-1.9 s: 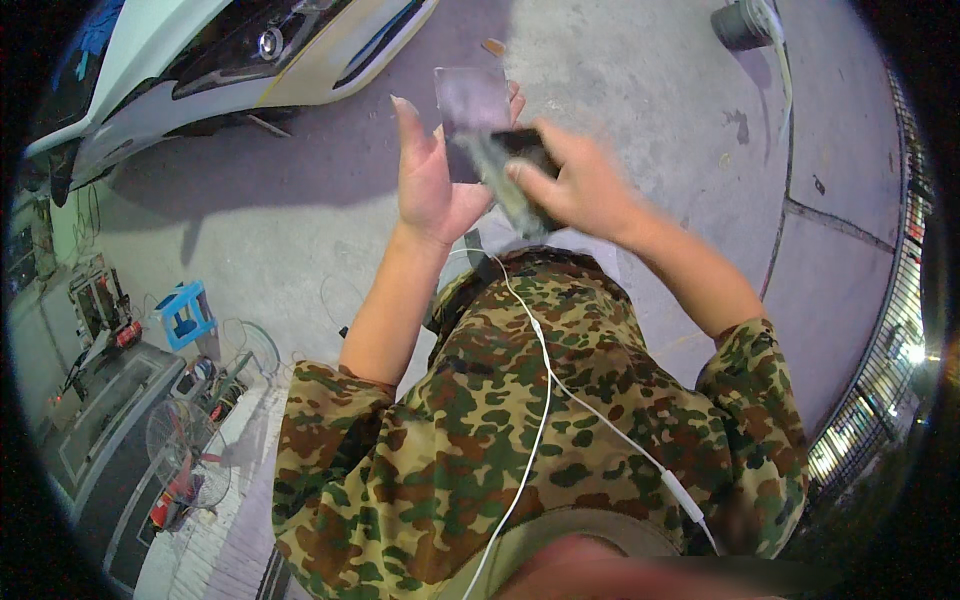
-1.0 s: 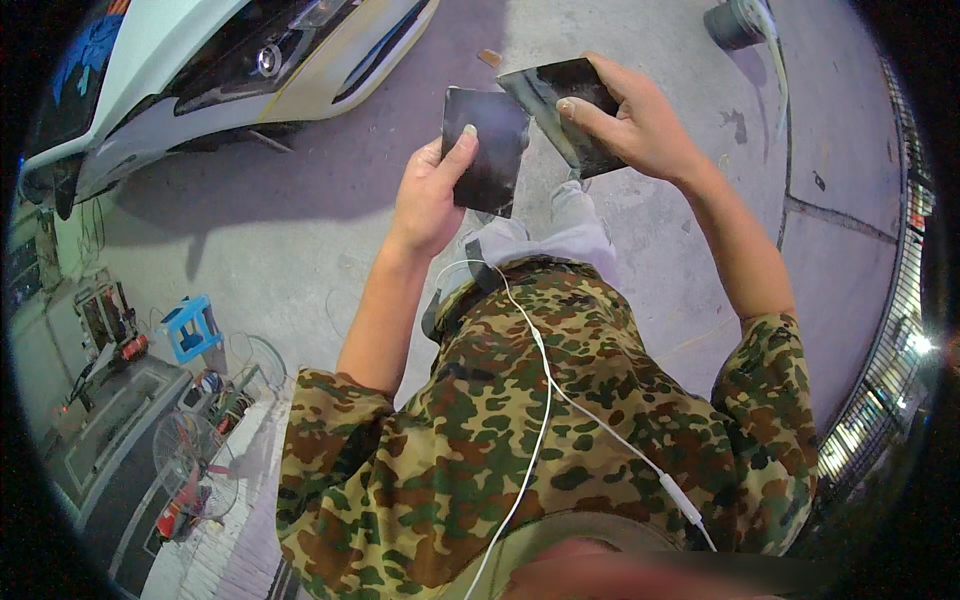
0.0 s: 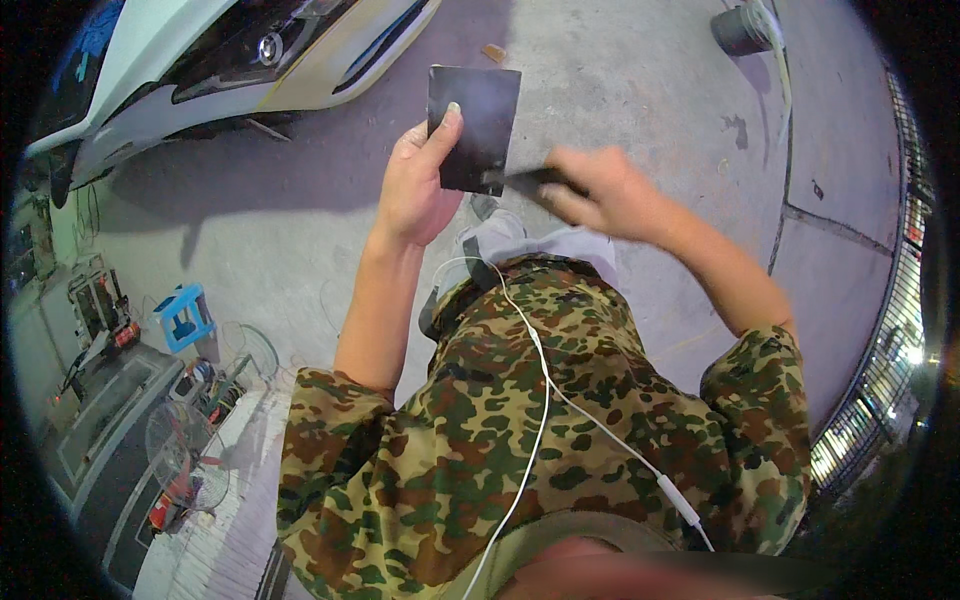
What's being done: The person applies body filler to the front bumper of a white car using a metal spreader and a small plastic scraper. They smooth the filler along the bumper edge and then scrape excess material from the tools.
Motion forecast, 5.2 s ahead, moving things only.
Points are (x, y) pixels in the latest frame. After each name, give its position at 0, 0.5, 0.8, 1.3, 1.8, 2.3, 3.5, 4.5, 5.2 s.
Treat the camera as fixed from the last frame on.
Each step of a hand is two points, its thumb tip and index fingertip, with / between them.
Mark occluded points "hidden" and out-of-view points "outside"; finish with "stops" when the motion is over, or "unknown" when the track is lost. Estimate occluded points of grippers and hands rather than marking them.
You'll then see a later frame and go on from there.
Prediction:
dark rectangular metal spreader: (474, 129) (465, 127) (475, 125) (460, 121) (476, 129) (477, 138) (476, 127) (505, 179) (557, 164)
black scraper smeared with gray-green filler: (533, 184) (585, 106) (547, 121) (511, 134) (563, 92) (529, 127) (529, 197) (601, 215) (614, 151)
left hand: (449, 107)/(480, 111) (451, 125)/(469, 123) (484, 133)/(493, 136) (477, 130)/(475, 126) (480, 133)/(487, 136) (481, 143)/(489, 143) (482, 132)/(483, 140) (504, 182)/(517, 180) (561, 177)/(556, 179)
right hand: (548, 201)/(554, 181) (599, 101)/(587, 93) (554, 148)/(550, 129) (519, 168)/(528, 163) (580, 100)/(560, 95) (533, 146)/(525, 127) (538, 195)/(538, 179) (599, 204)/(595, 194) (622, 109)/(588, 125)

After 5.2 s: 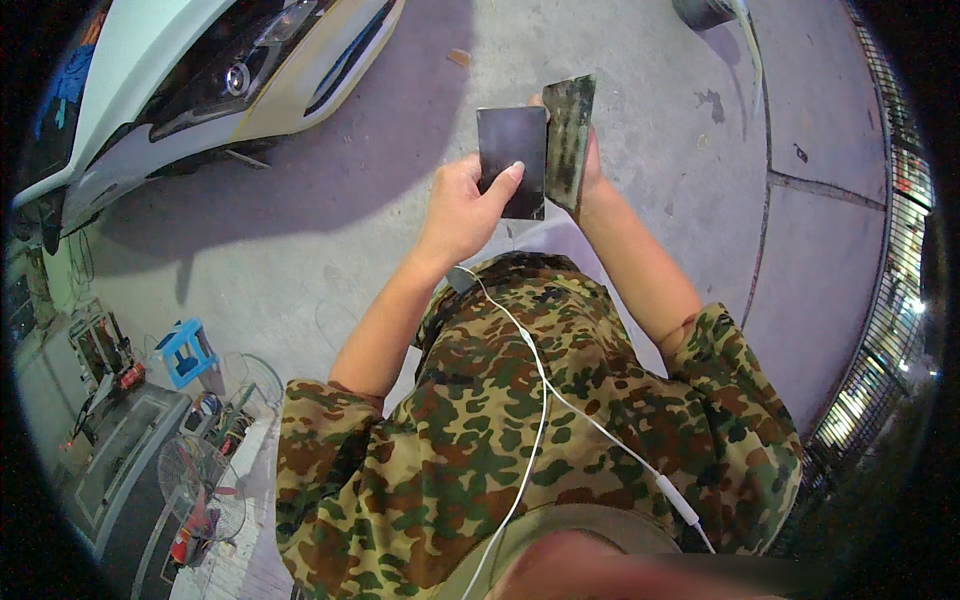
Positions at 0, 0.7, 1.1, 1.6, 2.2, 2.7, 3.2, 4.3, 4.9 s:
dark rectangular metal spreader: (513, 162) (494, 181) (470, 166) (449, 154) (435, 144) (445, 154) (455, 162) (465, 185) (447, 177)
black scraper smeared with gray-green filler: (569, 141) (587, 186) (569, 135) (534, 204) (490, 203) (527, 145) (515, 121) (486, 142) (552, 122)
left hand: (518, 174)/(515, 177) (495, 184)/(507, 185) (465, 159)/(481, 155) (446, 163)/(450, 156) (410, 141)/(453, 117) (450, 156)/(455, 122) (483, 166)/(469, 128) (494, 182)/(495, 160) (442, 153)/(462, 148)
right hand: (570, 98)/(540, 118) (577, 124)/(571, 129) (582, 109)/(568, 105) (536, 183)/(539, 177) (501, 164)/(480, 159) (529, 125)/(532, 112) (517, 106)/(527, 90) (480, 134)/(486, 116) (554, 107)/(551, 97)

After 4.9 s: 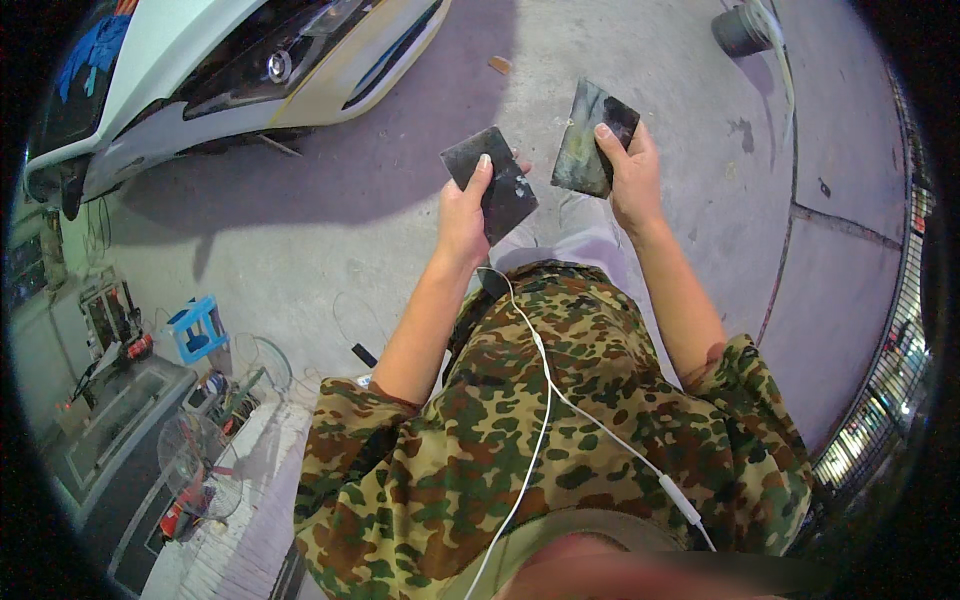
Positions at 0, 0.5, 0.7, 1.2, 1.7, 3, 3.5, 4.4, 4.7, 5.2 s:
dark rectangular metal spreader: (490, 183) (499, 173) (484, 158) (481, 151) (517, 184) (522, 186) (514, 158) (515, 173) (526, 147) (521, 163)
black scraper smeared with gray-green filler: (594, 139) (552, 173) (573, 176) (587, 166) (579, 162) (571, 139) (534, 202) (575, 153) (530, 210) (612, 153)
left hand: (489, 159)/(507, 156) (496, 162)/(504, 165) (488, 159)/(494, 162) (459, 152)/(479, 145) (510, 182)/(527, 166) (511, 173)/(531, 171) (483, 152)/(519, 154) (483, 151)/(522, 149) (467, 143)/(520, 145) (501, 153)/(513, 143)
right hand: (598, 126)/(594, 115) (559, 190)/(551, 177) (575, 187)/(570, 174) (593, 159)/(585, 156) (580, 150)/(581, 133) (550, 151)/(557, 123) (542, 175)/(545, 147) (553, 159)/(560, 132) (535, 191)/(543, 160) (614, 140)/(612, 125)

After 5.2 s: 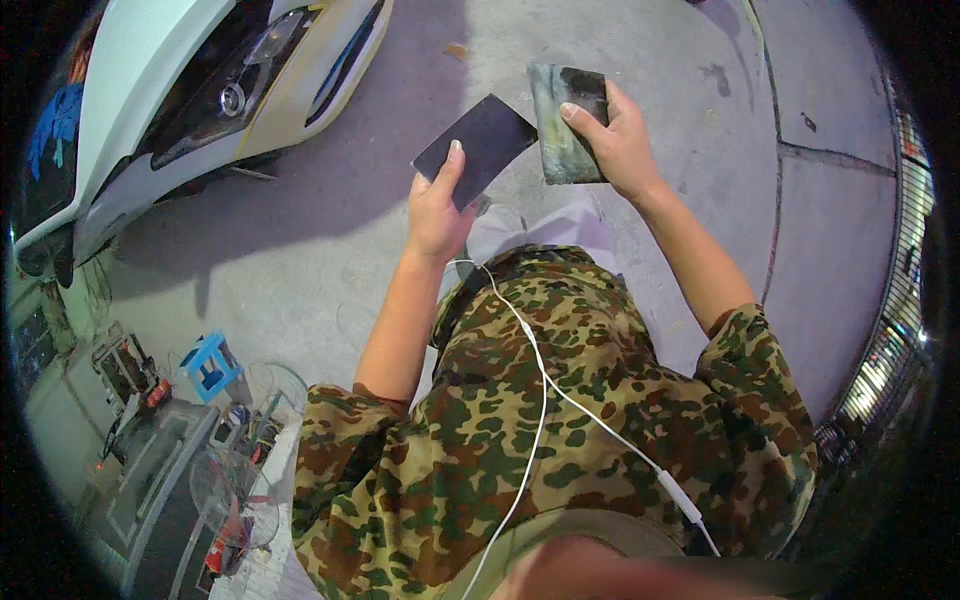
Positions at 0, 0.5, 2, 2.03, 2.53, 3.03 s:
dark rectangular metal spreader: (475, 151) (471, 151) (476, 185) (471, 186) (478, 155) (455, 125)
black scraper smeared with gray-green filler: (569, 123) (555, 143) (502, 161) (495, 170) (564, 106) (521, 195)
left hand: (452, 146)/(464, 132) (447, 147)/(465, 129) (491, 170)/(506, 157) (495, 173)/(507, 160) (487, 174)/(491, 132) (444, 162)/(452, 106)
right hand: (568, 109)/(565, 94) (549, 142)/(551, 114) (509, 140)/(508, 114) (500, 150)/(500, 122) (559, 86)/(549, 76) (518, 183)/(515, 152)

